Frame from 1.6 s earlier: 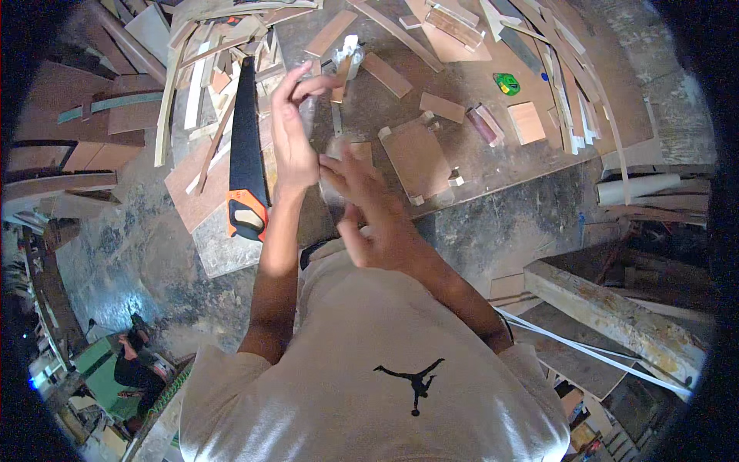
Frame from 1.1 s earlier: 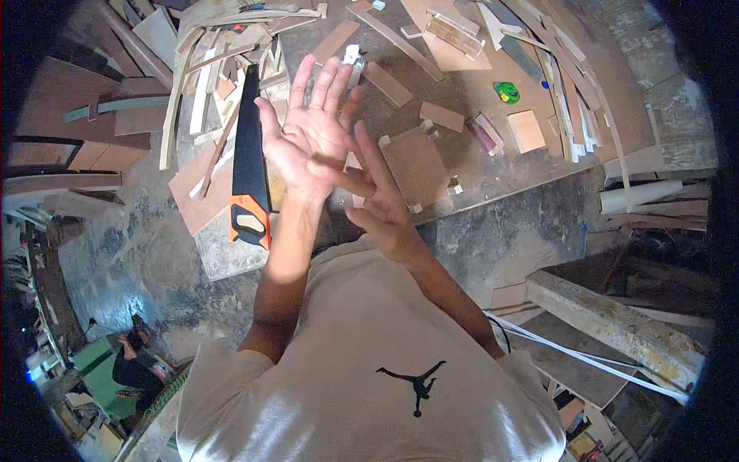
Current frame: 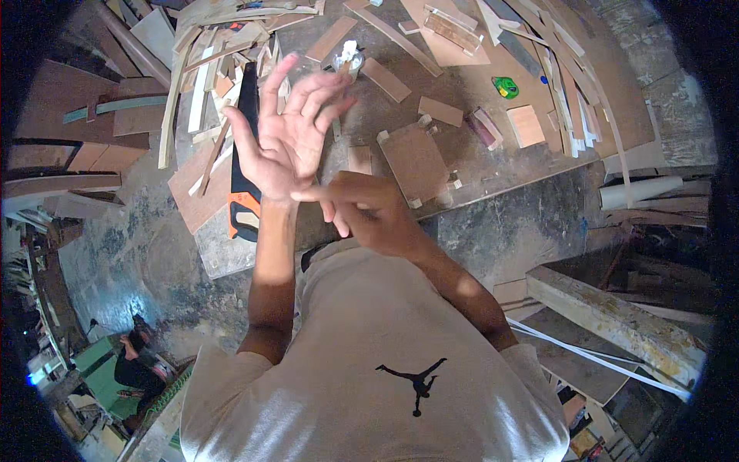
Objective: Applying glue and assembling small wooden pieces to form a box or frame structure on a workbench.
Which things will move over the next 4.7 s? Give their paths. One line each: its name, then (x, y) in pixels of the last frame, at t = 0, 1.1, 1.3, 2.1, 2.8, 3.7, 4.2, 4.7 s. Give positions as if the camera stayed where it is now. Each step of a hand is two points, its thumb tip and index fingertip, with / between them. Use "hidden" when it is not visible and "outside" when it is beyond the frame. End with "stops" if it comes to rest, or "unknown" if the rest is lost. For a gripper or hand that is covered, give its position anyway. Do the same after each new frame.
left hand: (220, 111)/(294, 58) (211, 113)/(267, 51) (195, 125)/(251, 50) (317, 158)/(317, 136) (292, 150)/(303, 136) (303, 162)/(312, 149) (342, 169)/(362, 171) (407, 208)/(406, 194)
right hand: (329, 205)/(301, 176) (328, 204)/(316, 178) (347, 174)/(338, 155) (351, 174)/(324, 145) (322, 183)/(311, 151) (324, 206)/(311, 167) (401, 213)/(383, 184) (447, 217)/(435, 199)

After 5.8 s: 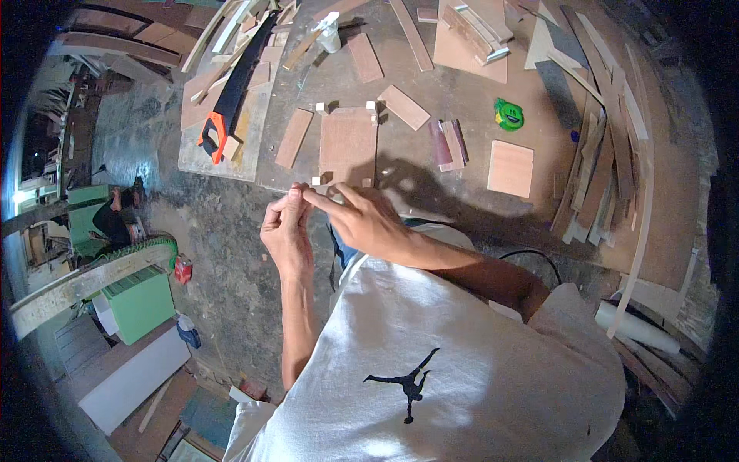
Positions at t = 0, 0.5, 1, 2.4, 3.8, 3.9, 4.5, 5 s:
small rectangular plywood piece: (404, 107) (404, 107) (404, 107) (398, 104) (405, 161) (405, 161) (386, 158) (382, 154)
left hand: (291, 196)/(293, 186) (263, 188)/(279, 177) (289, 192)/(299, 180) (278, 213)/(271, 205) (325, 222)/(323, 216) (327, 222)/(326, 219) (323, 216)/(325, 215) (323, 207)/(326, 205)
right hand: (342, 209)/(307, 193) (311, 218)/(281, 187) (331, 216)/(301, 192) (407, 115)/(411, 95) (405, 171)/(412, 163) (402, 170)/(411, 163) (379, 171)/(393, 159) (375, 170)/(387, 157)

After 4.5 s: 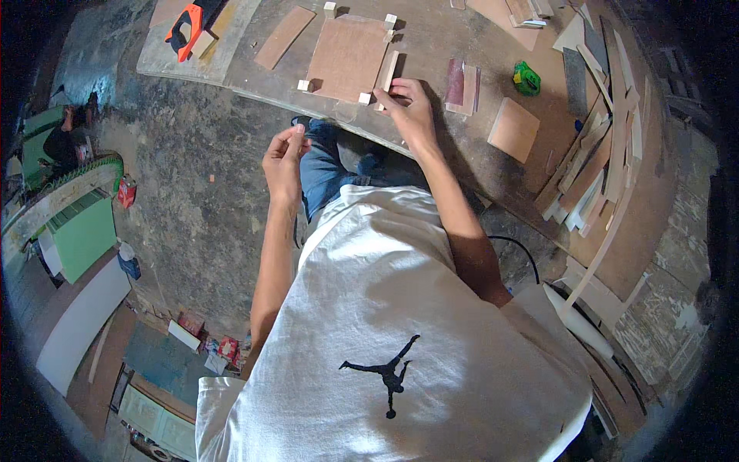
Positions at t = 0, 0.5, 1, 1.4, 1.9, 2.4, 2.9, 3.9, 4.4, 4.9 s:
square wooden panel with four short legs: (348, 58) (348, 58) (348, 58) (348, 58) (355, 56) (355, 59) (357, 51) (331, 42) (319, 38) (311, 33)
small rectangular plywood piece: (387, 80) (383, 75) (385, 77) (420, 74) (448, 54) stops
left hand: (300, 130)/(301, 129) (301, 120)/(304, 119) (296, 111)/(298, 106) (297, 61)/(298, 59) (387, 72)/(329, 35) (374, 81)/(321, 39) (370, 70)/(325, 39) (337, 54)/(342, 44) (330, 48)/(335, 34) (322, 42)/(334, 33)
right hand: (376, 92)/(391, 84) (371, 89)/(385, 80) (375, 90)/(391, 77) (428, 83)/(443, 70) (445, 59)/(450, 60) (417, 76)/(412, 73) (369, 79)/(363, 70) (320, 75)/(354, 48) (314, 70)/(344, 41) (315, 63)/(339, 36)

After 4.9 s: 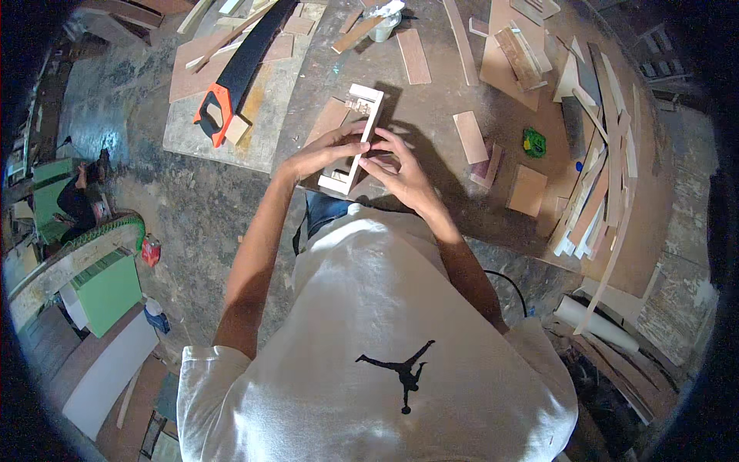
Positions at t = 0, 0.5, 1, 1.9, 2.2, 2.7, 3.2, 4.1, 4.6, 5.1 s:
small rectangular plywood piece: (470, 137) (470, 137) (471, 136) (377, 166) (369, 167) stops
left hand: (370, 148)/(370, 125) (367, 145)/(365, 123) (333, 135)/(337, 118) (334, 200)/(330, 182) (346, 203)/(340, 185) (343, 208)/(352, 194) stops
right hand: (363, 165)/(377, 130) (384, 155)/(393, 134) (463, 149)/(479, 126) (389, 160)/(389, 159) (386, 160)/(386, 160) (380, 162)/(379, 158) (379, 162)/(373, 159) (373, 159)/(368, 154) (383, 150)/(374, 154) (378, 157)/(371, 153)

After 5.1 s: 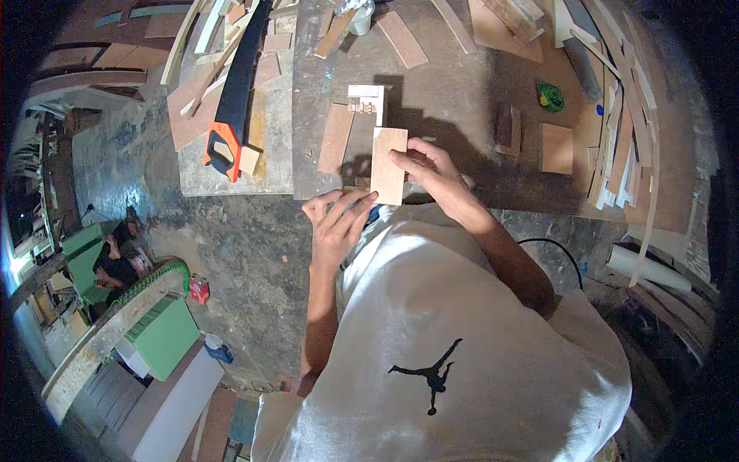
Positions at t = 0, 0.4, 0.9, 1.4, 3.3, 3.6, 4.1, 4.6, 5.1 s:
square wooden panel with four short legs: (367, 136) (367, 136) (367, 136) (375, 140) (386, 141) stops
small rectangular plywood piece: (389, 165) (390, 165) (423, 172) (403, 206) (403, 205) (401, 206) (400, 204) (398, 203) (395, 201)
left hand: (370, 212)/(373, 197) (374, 212)/(372, 194) (349, 199)/(345, 186) (363, 195)/(356, 180) (393, 198)/(363, 178) stops
right hand: (394, 155)/(387, 151) (394, 155)/(388, 151) (425, 165)/(414, 154) (418, 206)/(395, 191) (416, 206)/(405, 200) (413, 206)/(403, 198) (415, 207)/(401, 196) (411, 205)/(399, 199) (407, 204)/(396, 194)

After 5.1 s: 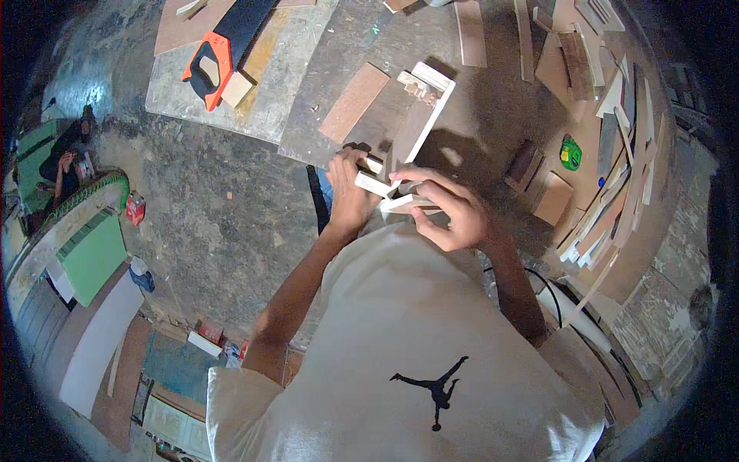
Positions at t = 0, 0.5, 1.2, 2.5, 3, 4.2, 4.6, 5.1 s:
square wooden panel with four short legs: (413, 129) (413, 130) (412, 130) (405, 127) (391, 118) stops
small rectangular plywood piece: (406, 204) (407, 205) (406, 208) (445, 193) (454, 120) outside outside outside
left hand: (389, 183)/(363, 151) (386, 183)/(365, 152) (385, 181)/(363, 151) (384, 180)/(359, 148) (425, 162)/(409, 122) outside/(385, 0) outside/(390, 1) outside
right hand: (417, 212)/(411, 198) (418, 212)/(417, 202) (417, 217)/(417, 205) (446, 201)/(449, 182) (461, 128)/(460, 113) outside outside (552, 80)/(530, 41)

